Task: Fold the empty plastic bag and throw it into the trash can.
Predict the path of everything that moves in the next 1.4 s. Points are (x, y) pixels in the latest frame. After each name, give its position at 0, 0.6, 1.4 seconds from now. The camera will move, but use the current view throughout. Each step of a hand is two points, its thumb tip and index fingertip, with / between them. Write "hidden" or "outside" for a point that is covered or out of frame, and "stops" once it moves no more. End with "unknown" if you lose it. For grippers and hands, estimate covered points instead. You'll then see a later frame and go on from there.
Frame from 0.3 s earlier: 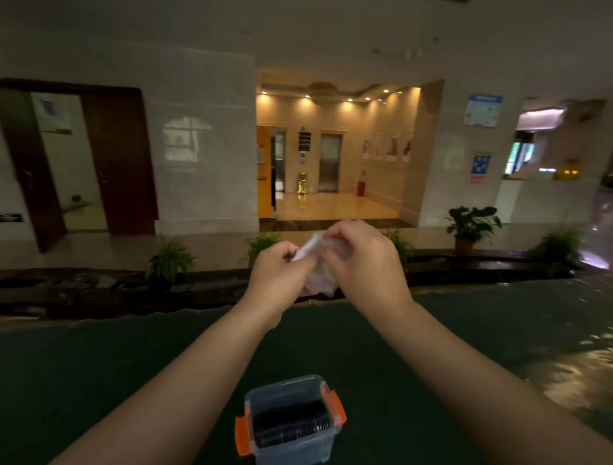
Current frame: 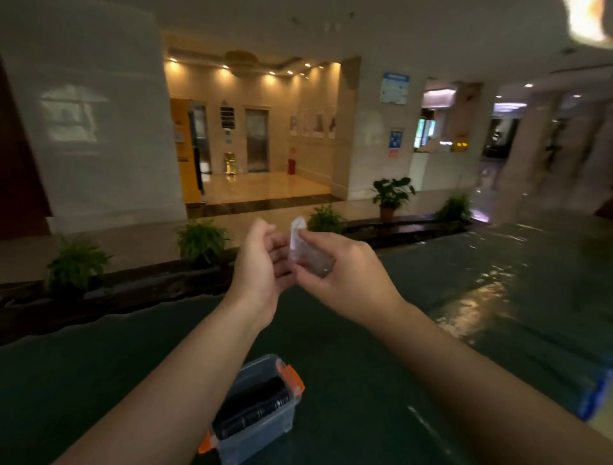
small translucent plastic bag: (308, 250) (502, 387) outside
left hand: (271, 228)/(300, 233) (470, 370)/(462, 356) outside
right hand: (296, 267)/(298, 228) (515, 390)/(505, 377) outside

